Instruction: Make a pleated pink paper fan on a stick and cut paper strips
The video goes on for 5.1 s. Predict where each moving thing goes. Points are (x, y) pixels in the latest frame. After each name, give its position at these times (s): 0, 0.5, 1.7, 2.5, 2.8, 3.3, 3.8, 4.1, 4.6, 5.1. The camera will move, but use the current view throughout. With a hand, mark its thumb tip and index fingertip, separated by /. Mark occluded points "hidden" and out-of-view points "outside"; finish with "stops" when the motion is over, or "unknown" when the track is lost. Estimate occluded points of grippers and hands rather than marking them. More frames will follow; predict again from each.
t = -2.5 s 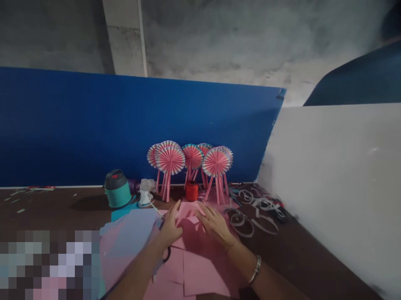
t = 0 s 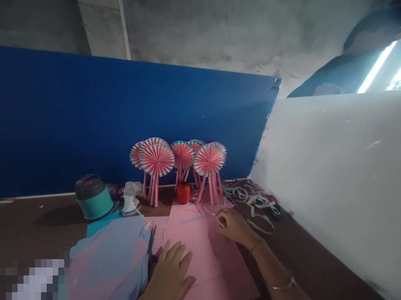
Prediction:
thin white tape roll: (239, 227) (239, 227) (239, 227) (235, 220) (217, 210) (198, 218) (198, 220) (197, 228) stops
nearly empty tape ring: (224, 219) (229, 204) (196, 216) (245, 207) stops
left hand: (192, 279)/(193, 255) (192, 278)/(198, 263) (185, 236)/(191, 221) (193, 252)/(201, 252) (194, 254)/(200, 256) (188, 238)/(191, 223) (185, 233)/(186, 235) (184, 238)/(187, 239) stops
right hand: (224, 223)/(219, 222) (230, 210)/(230, 210) (198, 230)/(194, 230) (234, 226)/(231, 227) (215, 211)/(213, 215) (194, 232)/(195, 232) (195, 234)/(193, 231) (197, 241)/(196, 241) (201, 245)/(202, 248) (198, 240)/(195, 244)

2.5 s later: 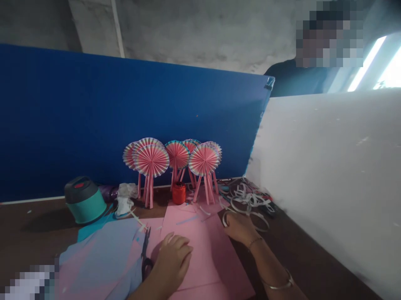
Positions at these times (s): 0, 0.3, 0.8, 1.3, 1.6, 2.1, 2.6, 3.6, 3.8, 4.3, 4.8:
thin white tape roll: (231, 219) (213, 210) (194, 219) (194, 221) (193, 228) (196, 229) (196, 227) (196, 224) (197, 222) stops
left hand: (188, 254)/(196, 253) (190, 255)/(196, 257) (183, 239)/(186, 224) (180, 235)/(181, 236) (180, 240)/(183, 240) (179, 241)/(183, 243) (179, 240)/(182, 242) (177, 235)/(179, 238) (174, 233)/(176, 237) (173, 233)/(173, 238) (173, 232)/(173, 237)
right hand: (230, 226)/(227, 227) (211, 212)/(209, 215) (190, 233)/(190, 233) (190, 235)/(188, 233) (192, 242)/(191, 242) (196, 246)/(198, 249) (194, 241)/(191, 245) (195, 232)/(195, 239) (197, 230)/(194, 234) (201, 231)/(194, 232) (202, 232)/(197, 232)

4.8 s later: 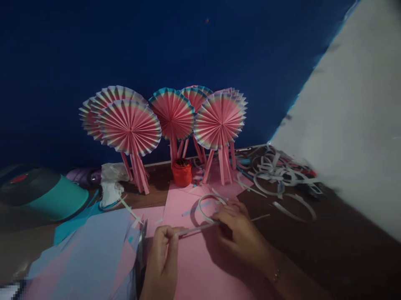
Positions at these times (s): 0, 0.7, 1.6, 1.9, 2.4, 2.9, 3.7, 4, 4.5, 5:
thin white tape roll: (212, 209) (221, 202) (229, 198) (228, 198) (229, 198) (235, 194) (249, 191) (253, 199) (248, 196) (242, 195)
white tape strip: (196, 230) (203, 228) (202, 225) (202, 224) (201, 223) (199, 220) (206, 219) (211, 226) (207, 233) (195, 222)
left hand: (177, 234)/(177, 237) (184, 238)/(186, 236) (181, 236)/(181, 239) (180, 235)/(179, 238) (178, 235)/(177, 237) unknown
right hand: (218, 228)/(210, 228) (227, 218)/(216, 215) (235, 213)/(223, 207) (237, 216)/(224, 206) (240, 217)/(226, 206) (233, 206)/(230, 207) (245, 204)/(242, 207) (250, 205)/(247, 210) (245, 204)/(242, 207) (239, 205)/(238, 209)

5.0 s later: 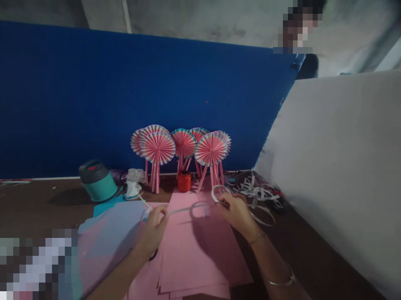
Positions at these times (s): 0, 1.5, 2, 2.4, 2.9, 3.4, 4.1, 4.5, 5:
thin white tape roll: (221, 194) (224, 211) (222, 205) (222, 202) (224, 201) (244, 195) (257, 201) stops
white tape strip: (190, 208) (196, 220) (192, 211) (193, 210) (189, 211) (191, 213) (193, 215) (192, 211) (191, 223)
left hand: (168, 214)/(169, 216) (171, 218)/(170, 224) (163, 212)/(163, 215) (163, 212)/(164, 217) (161, 219)/(165, 222) (155, 213)/(159, 215) (161, 210)/(163, 213) (164, 211)/(164, 215) (162, 222)/(162, 228)
right hand: (219, 203)/(219, 206) (233, 224)/(224, 219) (225, 208)/(220, 211) (224, 209)/(220, 210) (224, 200)/(221, 206) (238, 196)/(237, 189) (222, 216)/(217, 192) (218, 209)/(219, 213) (217, 220)/(212, 206)

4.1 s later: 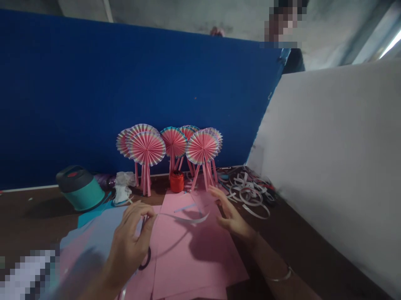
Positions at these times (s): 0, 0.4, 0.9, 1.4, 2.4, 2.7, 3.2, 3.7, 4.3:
left hand: (150, 216)/(153, 220) (154, 216)/(155, 220) (154, 226)/(155, 233) stops
right hand: (215, 216)/(210, 191) (211, 208)/(213, 212) (211, 219)/(206, 205) (210, 218)/(206, 208) (211, 219)/(206, 209) stops

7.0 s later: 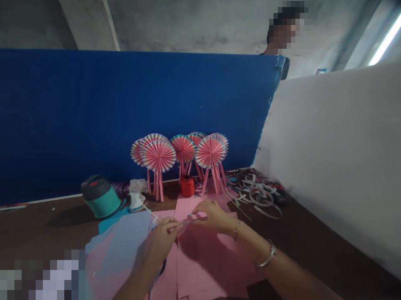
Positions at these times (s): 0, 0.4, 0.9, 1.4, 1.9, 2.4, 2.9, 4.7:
pink paper sheet: (207, 252) (205, 251) (205, 249) (206, 245) (207, 244) (206, 247) (207, 239) (205, 251)
white tape strip: (195, 217) (189, 221) (191, 217) (206, 209) (206, 207) (226, 196) (244, 186) (224, 198)
left hand: (179, 224)/(183, 229) (177, 223)/(180, 229) (178, 226)/(177, 231) (175, 226)/(181, 226) (174, 228)/(180, 227) (174, 226)/(178, 227) (172, 224)/(175, 228) (194, 251)/(197, 247)
right hand: (198, 221)/(193, 215) (196, 221)/(188, 223) (198, 217)/(192, 220) (183, 222)/(183, 226) (184, 228)/(183, 228) (188, 217)/(188, 222) (264, 171)/(264, 174) (234, 200)/(231, 205)

